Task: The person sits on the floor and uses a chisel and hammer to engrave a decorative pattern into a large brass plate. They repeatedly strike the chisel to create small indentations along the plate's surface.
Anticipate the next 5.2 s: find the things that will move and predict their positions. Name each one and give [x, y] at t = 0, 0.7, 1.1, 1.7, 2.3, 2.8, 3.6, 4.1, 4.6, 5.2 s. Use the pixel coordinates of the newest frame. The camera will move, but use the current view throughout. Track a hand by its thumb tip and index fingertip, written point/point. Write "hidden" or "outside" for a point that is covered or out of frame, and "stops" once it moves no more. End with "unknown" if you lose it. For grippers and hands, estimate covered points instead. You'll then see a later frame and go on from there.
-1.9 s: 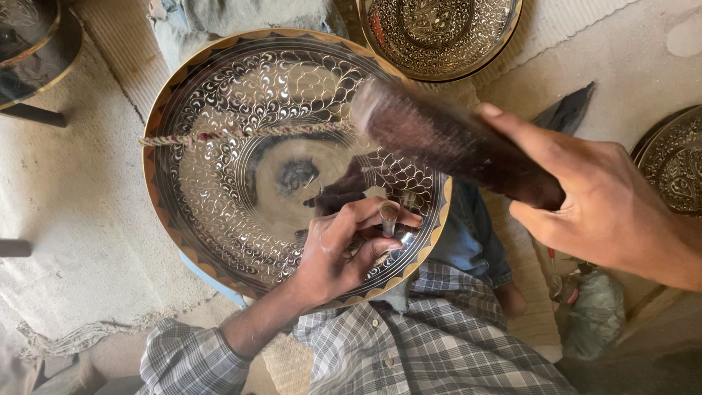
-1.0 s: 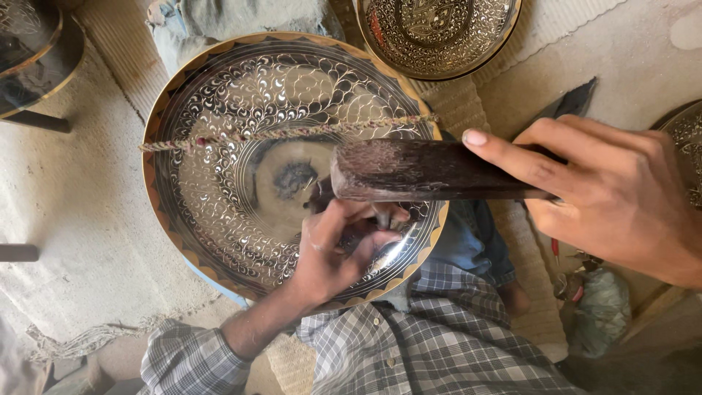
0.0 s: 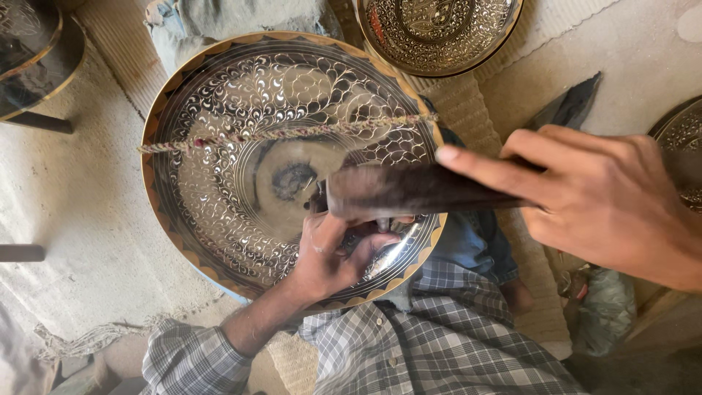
dark wooden mallet: [433, 190] [450, 147] [445, 163] [433, 170] [421, 181] [425, 171] [434, 175] [547, 81] [553, 128] [474, 154]
small metal chisel: [384, 224] [383, 216] [384, 214] [370, 210] [375, 217] [375, 216] [378, 215] [375, 200] [396, 204] [397, 202]
left hand: [393, 239]/[389, 209] [389, 237]/[380, 202] [390, 237]/[381, 201] [384, 224]/[359, 197] [387, 231]/[369, 208] [386, 231]/[367, 205] [385, 228]/[374, 203] [379, 223]/[368, 189] [390, 224]/[393, 190] [390, 226]/[393, 188]
right hand: [521, 193]/[462, 133] [535, 187]/[463, 140] [535, 186]/[451, 148] [540, 178]/[462, 146] [507, 182]/[440, 152] [503, 186]/[445, 133] [516, 183]/[454, 133] [522, 179]/[486, 122] [547, 173]/[556, 133] [523, 195]/[481, 144]

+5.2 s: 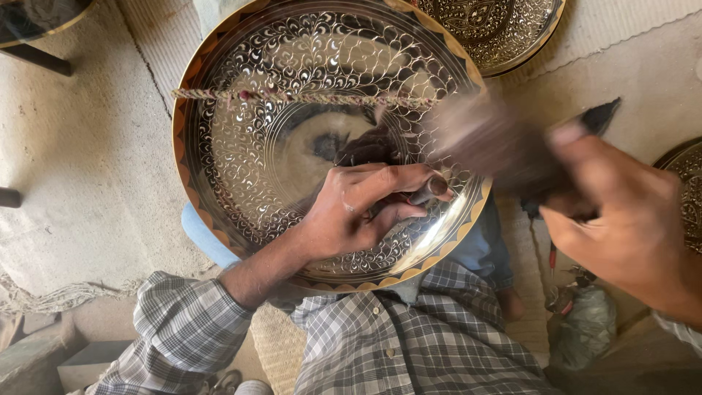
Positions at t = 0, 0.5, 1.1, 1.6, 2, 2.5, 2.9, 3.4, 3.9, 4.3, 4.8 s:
dark wooden mallet: [510, 154] [501, 165] [502, 167] [522, 161] [499, 150] [550, 165] [656, 161] [503, 159] [582, 119] [569, 125] [678, 109]
small metal chisel: [430, 190] [428, 194] [429, 197] [437, 190] [416, 171] [443, 184] [443, 180] [439, 184] [444, 179] [445, 180] [441, 172]
left hand: [417, 214]/[430, 175] [405, 209]/[430, 173] [421, 217]/[435, 182] [418, 213]/[435, 169] [415, 190]/[424, 162] [423, 203]/[448, 168] [426, 200]/[451, 161] [421, 198]/[448, 169] [423, 201]/[449, 164] [425, 204]/[448, 160] [419, 194]/[437, 154]
right hand: [549, 200]/[525, 143] [551, 200]/[544, 128] [559, 194]/[566, 125] [569, 194]/[585, 129] [555, 192]/[551, 135] [487, 224]/[538, 183] [555, 207]/[634, 164] [560, 207]/[561, 160] [554, 209]/[570, 138] [558, 202]/[571, 134] [575, 195]/[574, 133]

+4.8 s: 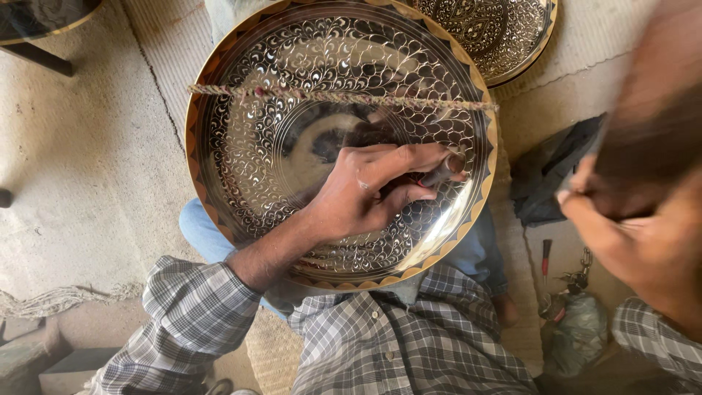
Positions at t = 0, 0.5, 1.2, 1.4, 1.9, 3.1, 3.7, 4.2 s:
dark wooden mallet: [653, 115] [523, 142] [644, 236] [652, 284] [663, 250] [606, 189] [581, 200] [584, 197]
small metal chisel: [442, 171] [392, 156] [463, 220] [468, 226] [469, 226] [468, 212] [469, 215] [445, 185]
left hand: [421, 192]/[438, 154] [411, 181]/[393, 143] [443, 232]/[473, 208] [435, 225]/[482, 213] [434, 227]/[484, 214] [451, 224]/[484, 193] [454, 227]/[490, 196] [442, 192]/[458, 172]
right hand: [564, 195]/[563, 135] [537, 193]/[595, 124] [559, 261]/[635, 237] [585, 272]/outside [560, 264]/[628, 233] [573, 241]/[613, 200] [572, 231]/[607, 190] [538, 234]/[604, 189]

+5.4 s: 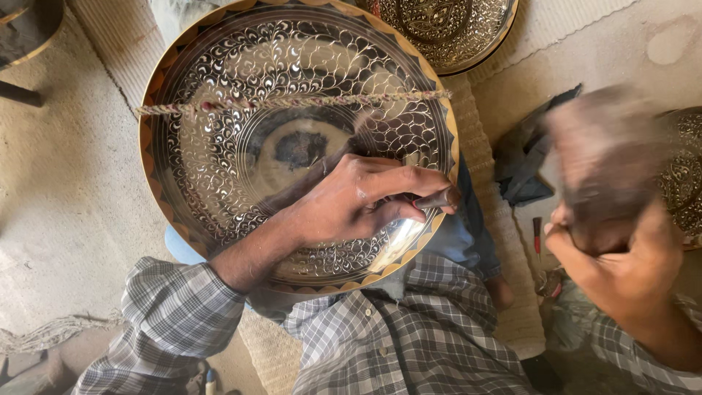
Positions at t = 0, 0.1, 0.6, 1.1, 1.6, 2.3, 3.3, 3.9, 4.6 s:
dark wooden mallet: [609, 170] [498, 197] [547, 180] [539, 172] [527, 182] [562, 170] [528, 167] [518, 168] [549, 157]
small metal chisel: [438, 199] [420, 203] [437, 198] [437, 200] [435, 201] [437, 184] [438, 184] [441, 186] [438, 171]
left hand: [420, 215]/[448, 182] [424, 217]/[449, 193] [418, 217]/[443, 181] [420, 218]/[448, 184] [418, 215]/[450, 183] [433, 204]/[454, 164] [423, 201]/[445, 163] [425, 205]/[443, 176] [427, 193]/[445, 162]
right hand: [553, 221]/[599, 183] [549, 216]/[579, 181] [545, 222]/[590, 171] [547, 217]/[549, 166] [552, 219]/[572, 153] [573, 211]/[619, 168] [557, 207]/[579, 146] [565, 203]/[593, 138] [560, 206]/[588, 151]

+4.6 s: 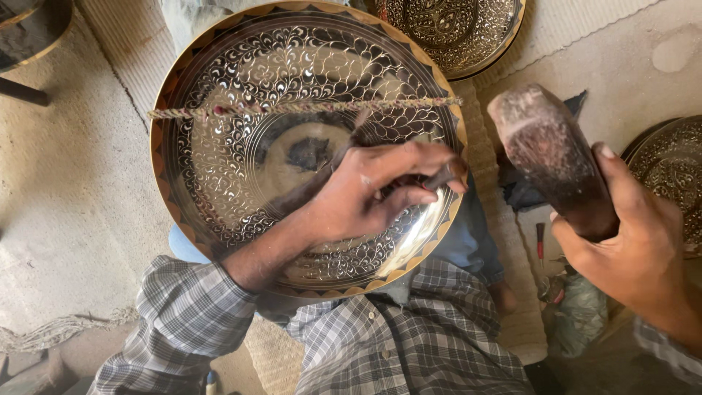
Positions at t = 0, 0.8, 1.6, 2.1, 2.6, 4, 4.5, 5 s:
dark wooden mallet: [557, 162] [510, 193] [547, 179] [541, 184] [650, 179] [540, 226] [529, 196] [545, 147]
small metal chisel: [444, 176] [436, 198] [454, 196] [454, 197] [455, 179] hidden [339, 224] [361, 222]
left hand: [433, 197]/[452, 168] [430, 207]/[461, 188] [446, 213]/[484, 177] [433, 209]/[468, 179] [435, 201]/[461, 166] outside [365, 247]/[339, 213] [375, 247]/[360, 207]
right hand: [566, 211]/[597, 158] [554, 211]/[597, 175] [558, 212]/[570, 179] [568, 214]/[587, 174] [573, 210]/[599, 190] [459, 246]/[514, 203] [480, 239]/[498, 223] [504, 224]/[535, 184]

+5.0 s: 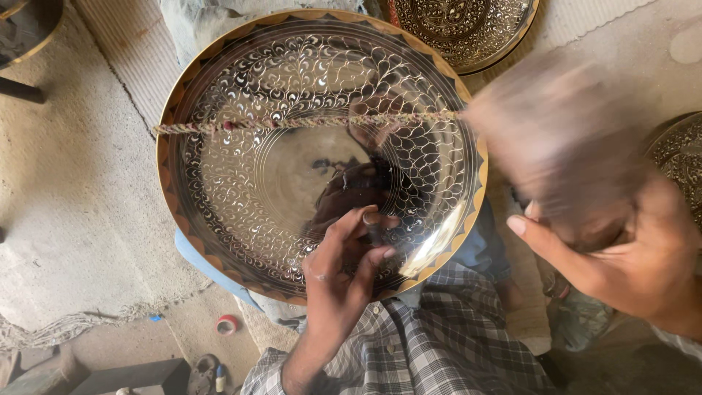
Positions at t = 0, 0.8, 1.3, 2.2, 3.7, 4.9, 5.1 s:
dark wooden mallet: [570, 148] [436, 169] [431, 196] [444, 172] [417, 198] [407, 200] [407, 199]
small metal chisel: [371, 224] [359, 222] [358, 235] [369, 224] hidden hidden hidden
left hand: [385, 249]/[370, 209] [381, 245]/[357, 212] [380, 243]/[359, 217] [381, 246]/[365, 211] [377, 243]/[356, 222] [370, 241]/[347, 221] [368, 242]/[347, 220]
right hand: [522, 227]/[559, 187] [514, 222]/[456, 170] [508, 217]/[449, 156] [531, 207]/[459, 168] [498, 203]/[427, 169] [500, 200]/[419, 163] [502, 197]/[419, 164]

